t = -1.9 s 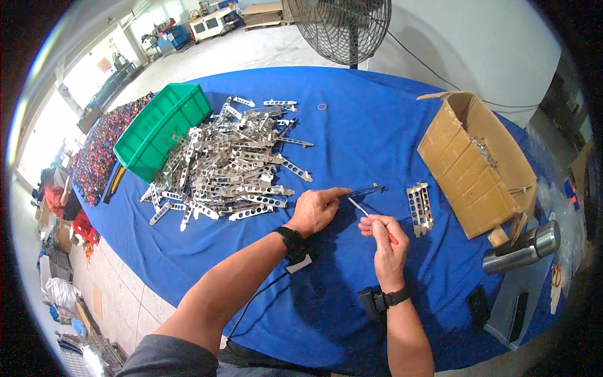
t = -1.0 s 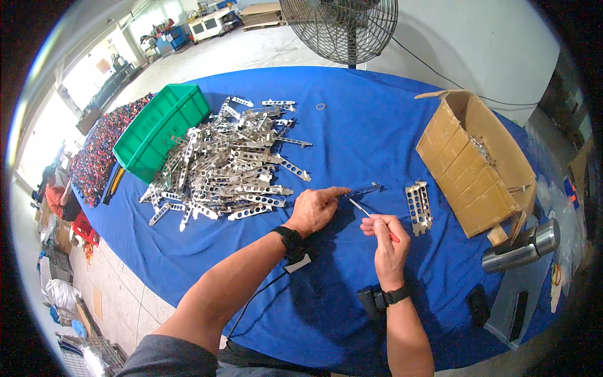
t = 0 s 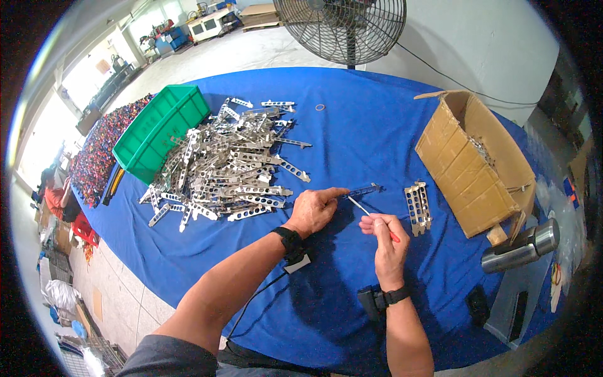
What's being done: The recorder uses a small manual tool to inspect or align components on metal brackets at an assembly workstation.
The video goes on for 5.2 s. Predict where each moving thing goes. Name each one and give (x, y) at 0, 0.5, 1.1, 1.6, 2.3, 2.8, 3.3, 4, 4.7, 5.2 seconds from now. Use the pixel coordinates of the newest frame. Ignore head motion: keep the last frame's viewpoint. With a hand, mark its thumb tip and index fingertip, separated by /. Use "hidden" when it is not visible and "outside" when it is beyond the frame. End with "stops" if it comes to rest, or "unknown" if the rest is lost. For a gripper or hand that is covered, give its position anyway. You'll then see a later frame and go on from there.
thin metal file with red handle: (372, 218) (372, 220) (372, 218) (370, 221) (414, 215) (425, 215) (399, 210) (400, 210) (393, 214) (391, 213)
perforated metal bracket: (362, 191) (362, 191) (362, 191) (363, 192) (387, 205) (415, 204) stops
perforated metal bracket: (292, 169) (292, 169) (292, 169) (292, 169) (292, 169) (292, 169) (288, 167) (321, 167) (334, 189) (348, 191)
left hand: (333, 201)/(345, 191) (334, 200)/(345, 190) (334, 201)/(345, 190) (335, 200)/(345, 191) (343, 204)/(346, 196) (341, 205)/(343, 197) (295, 179)/(303, 163) (309, 162)/(308, 151) (318, 195)/(318, 188) (323, 192)/(328, 187)
right hand: (381, 217)/(370, 218) (377, 220)/(368, 221) (379, 218)/(368, 219) (376, 221)/(366, 220) (432, 209)/(420, 217) (440, 210)/(428, 218) (413, 208)/(401, 212) (412, 207)/(399, 212) (401, 212)/(391, 213) (400, 213)/(390, 214)

